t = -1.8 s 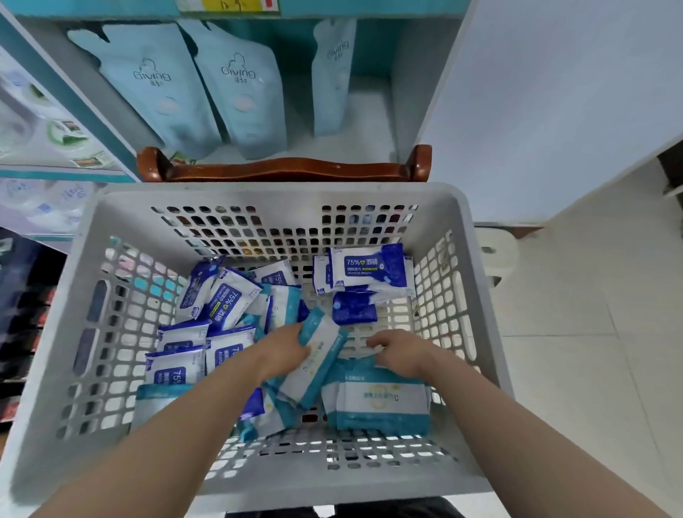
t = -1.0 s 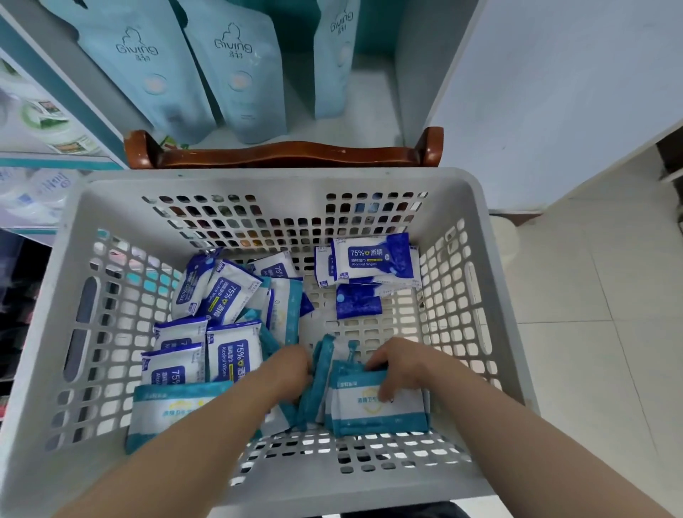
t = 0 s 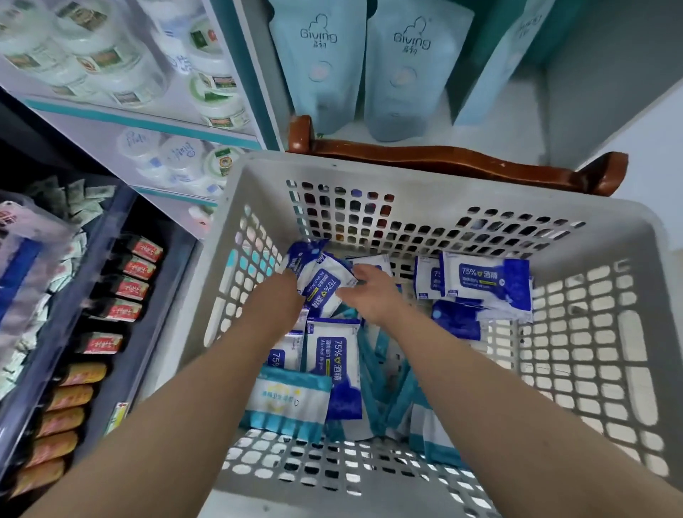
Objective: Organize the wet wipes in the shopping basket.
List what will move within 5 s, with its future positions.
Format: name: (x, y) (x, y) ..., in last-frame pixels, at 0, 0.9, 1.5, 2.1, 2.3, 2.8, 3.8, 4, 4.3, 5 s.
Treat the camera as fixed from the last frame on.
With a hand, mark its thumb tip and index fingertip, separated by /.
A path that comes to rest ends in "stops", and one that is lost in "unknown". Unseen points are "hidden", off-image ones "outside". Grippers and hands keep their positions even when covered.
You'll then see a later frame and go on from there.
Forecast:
blue alcohol wipe pack: (302, 258) (298, 325) (317, 328) (436, 298) (433, 291) (421, 276) (421, 276) (421, 276) (421, 276) hidden
blue alcohol wipe pack: (326, 283) (338, 356) (390, 333) (469, 271) (475, 275) (457, 272) (457, 272) (457, 272) (457, 272) hidden
blue alcohol wipe pack: (284, 316) (284, 316) (284, 316) (284, 316) (284, 316) (284, 316) (286, 322) (303, 311) (320, 297) (463, 271)
blue alcohol wipe pack: (283, 352) (283, 352) (283, 352) (283, 352) (283, 352) (283, 352) (294, 350) (308, 347) (313, 333) (448, 290)
left hand: (297, 292)/(291, 290) (293, 360)/(291, 363) (320, 350)/(315, 336) (435, 310)/(432, 312) (443, 308)/(441, 308) (412, 289)/(399, 304) (284, 350)/(263, 352) (299, 341)/(279, 348) (307, 324)/(294, 329) (392, 287)/(392, 283)
right hand: (337, 292)/(347, 273) (355, 356)/(354, 346) (397, 338)/(403, 324) (498, 297)/(497, 293) (510, 289)/(517, 286) (473, 275)/(461, 275) (301, 322)/(297, 314) (318, 301)/(313, 299) (331, 298)/(323, 291) (484, 277)/(483, 280)

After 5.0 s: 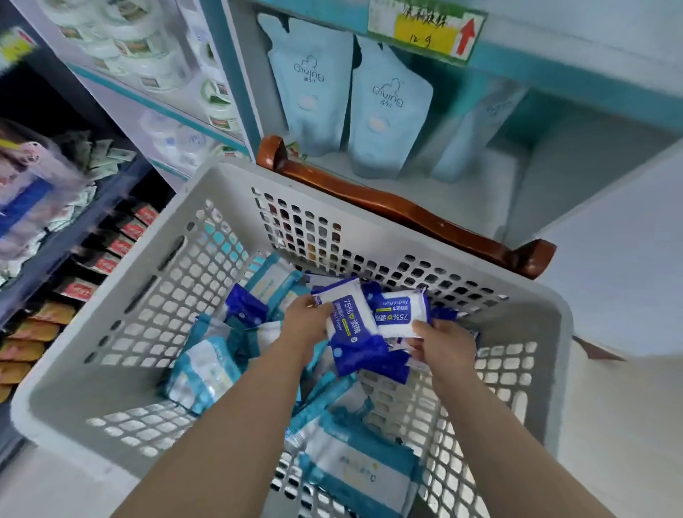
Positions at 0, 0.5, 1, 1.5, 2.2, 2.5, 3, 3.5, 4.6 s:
blue alcohol wipe pack: (398, 313) (402, 329) hidden hidden hidden hidden hidden hidden hidden
blue alcohol wipe pack: (352, 324) (376, 307) (342, 303) stops
teal wet wipe pack: (272, 281) (272, 281) (276, 273) (276, 282) (265, 298) (262, 333) (227, 342) (210, 372) (358, 396)
teal wet wipe pack: (300, 307) (300, 307) (298, 305) (297, 303) (318, 298) (312, 345) (307, 327) (359, 330) (406, 417)
left hand: (331, 309)/(332, 306) (358, 306)/(333, 308) (295, 290)/(290, 279) (271, 297)/(256, 277) (257, 293)/(255, 283) (253, 318)/(246, 307) (228, 324)/(226, 320) (214, 363)/(207, 343) (349, 399)/(345, 372)
right hand: (416, 324)/(415, 327) (402, 311)/(417, 323) (360, 304)/(363, 303) (294, 298)/(302, 292) (339, 294)/(337, 296) (316, 361)/(311, 344) (295, 359)/(303, 342) (351, 369)/(349, 352) (379, 386)/(386, 366)

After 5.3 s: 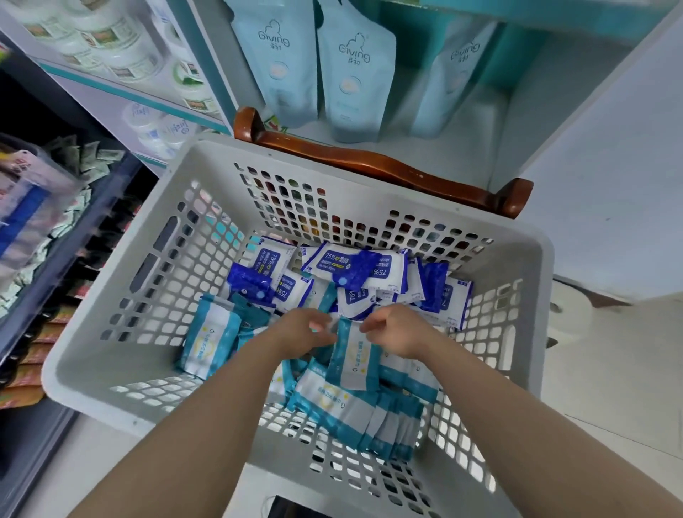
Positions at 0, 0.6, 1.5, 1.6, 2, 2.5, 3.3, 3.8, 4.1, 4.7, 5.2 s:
teal wet wipe pack: (267, 358) (259, 362) (284, 330) (300, 327) (383, 380) (409, 382) (416, 385) (418, 352) stops
teal wet wipe pack: (210, 336) (199, 345) (207, 343) (213, 338) (285, 333) (355, 357) (375, 330) stops
teal wipe pack with barcode: hidden hidden hidden hidden hidden (245, 321) (245, 321) (245, 321) (243, 331) (248, 324) (279, 318)
teal wet wipe pack: hidden hidden hidden hidden hidden (250, 354) (250, 354) (250, 354) (250, 354) (282, 312) (335, 340)
left hand: (338, 336)/(332, 321) (215, 335)/(224, 305) (221, 319)/(216, 318) (218, 309)/(210, 310) (271, 304)/(267, 293) (340, 353)/(329, 335) (340, 355)/(327, 327) (229, 314)/(229, 291) (239, 318)/(237, 297) (247, 293)/(242, 293) (266, 278)/(268, 280)
right hand: (370, 332)/(361, 328) (267, 350)/(276, 327) (315, 318)/(311, 307) (329, 312)/(324, 302) (402, 356)/(410, 352) (421, 356)/(423, 330) (405, 356)/(414, 339) (285, 328)/(281, 319) (271, 351)/(274, 334) (315, 307)/(321, 309) (369, 324)/(373, 328)

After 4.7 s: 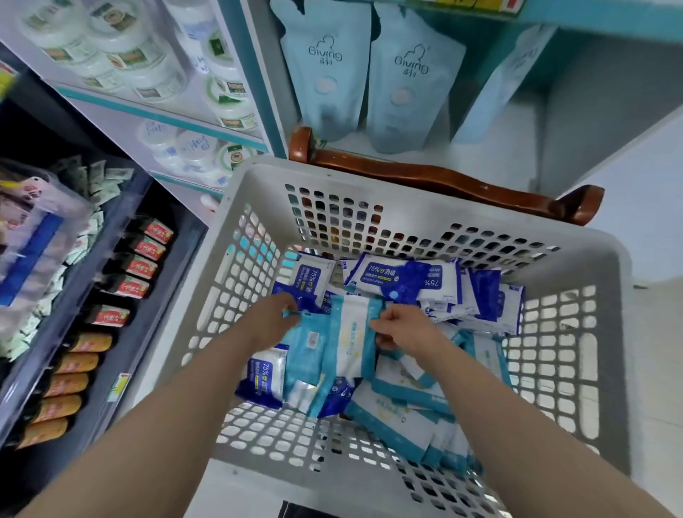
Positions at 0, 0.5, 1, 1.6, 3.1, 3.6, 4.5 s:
teal wipe pack with barcode: (306, 347) (343, 342) (412, 393) (437, 400) (436, 379) stops
teal wet wipe pack: (352, 336) (410, 361) (467, 408) (390, 371) stops
blue alcohol wipe pack: (305, 281) (305, 281) (305, 281) (305, 281) (316, 280) (299, 272) (332, 264)
blue alcohol wipe pack: (338, 306) (338, 306) (338, 306) (338, 306) (385, 286) (396, 277) (398, 284)
left hand: (298, 315)/(294, 315) (323, 299)/(323, 301) (407, 381)/(394, 354) (387, 351)/(369, 350) (323, 286)/(315, 283) (302, 267)/(303, 263) (352, 320)/(347, 316)
right hand: (371, 325)/(380, 326) (432, 339)/(439, 344) (469, 397)/(489, 377) (448, 368)/(453, 349) (410, 282)/(415, 280) (429, 281)/(425, 276) (401, 306)/(398, 298)

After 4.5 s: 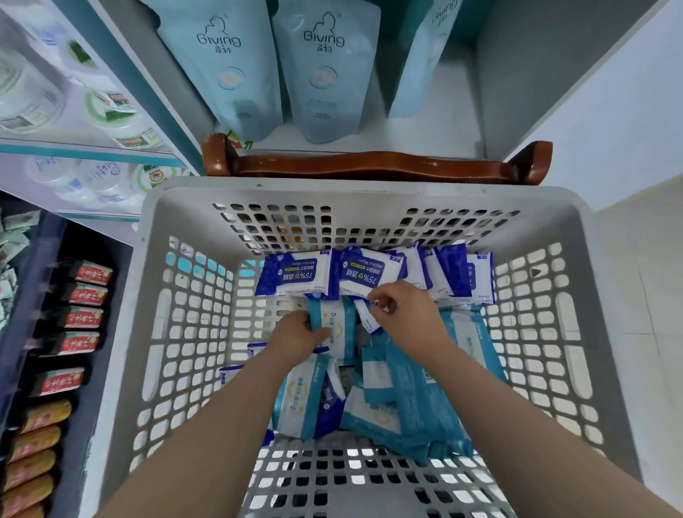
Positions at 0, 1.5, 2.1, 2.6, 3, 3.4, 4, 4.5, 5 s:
blue alcohol wipe pack: (368, 271) (368, 271) (368, 271) (357, 288) (356, 285) (353, 284) (333, 314) stops
teal wet wipe pack: (333, 328) (434, 411) (421, 421) stops
blue alcohol wipe pack: hidden (348, 328) (349, 330) (347, 327) (349, 327) (295, 314) (286, 314) stops
blue alcohol wipe pack: (331, 397) (331, 397) (331, 397) (331, 397) (331, 397) (331, 397) (331, 397) (322, 391) (322, 330)
left hand: (327, 329)/(321, 325) (398, 384)/(385, 373) (342, 333)/(325, 324) (332, 325)/(323, 327) (338, 320)/(329, 334) (274, 322)/(273, 321) (284, 370)/(281, 350) (269, 355)/(267, 332) (258, 342)/(254, 344)
right hand: (374, 304)/(369, 296) (454, 386)/(446, 372) (430, 328)/(421, 320) (375, 311)/(363, 285) (374, 306)/(362, 281) (376, 306)/(364, 283) (344, 338)/(339, 332) (332, 372)/(338, 366) (347, 315)/(350, 319)

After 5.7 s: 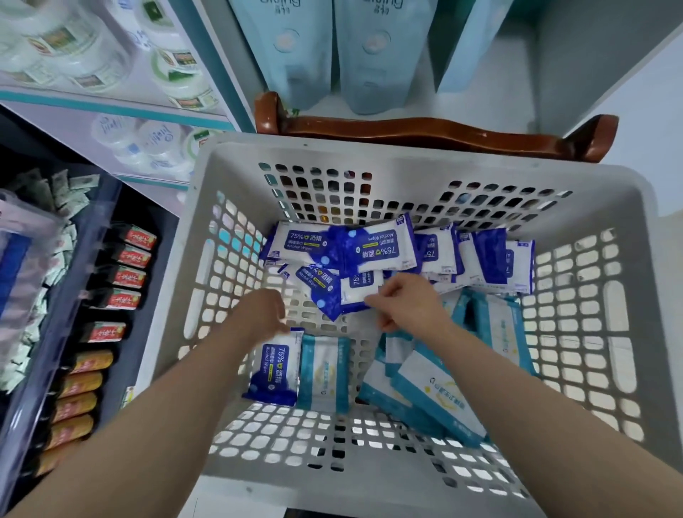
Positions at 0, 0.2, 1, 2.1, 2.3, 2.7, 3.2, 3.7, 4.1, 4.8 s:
teal wipe pack with barcode: (453, 350) (453, 350) (453, 350) (453, 350) (413, 351) hidden hidden hidden hidden hidden
blue alcohol wipe pack: (276, 366) (275, 369) (300, 310) (347, 244) stops
teal wet wipe pack: (324, 374) (324, 374) (354, 341) (348, 368) hidden hidden hidden hidden hidden hidden
left hand: (288, 326)/(281, 317) (291, 356)/(293, 328) (293, 280)/(289, 279) (382, 328)/(364, 326) (391, 333)/(363, 308) (396, 350)/(387, 317) (411, 343)/(402, 312) (419, 343)/(408, 323) (425, 329)/(427, 315) (440, 340)/(435, 319)
right hand: (370, 298)/(381, 299) (335, 341)/(338, 337) (374, 314)/(379, 306) (447, 342)/(442, 323) (447, 348)/(469, 298) (435, 365)/(442, 330) (448, 338)/(460, 299) (456, 355)/(468, 326) (454, 357)/(480, 311) (456, 365)/(465, 325)

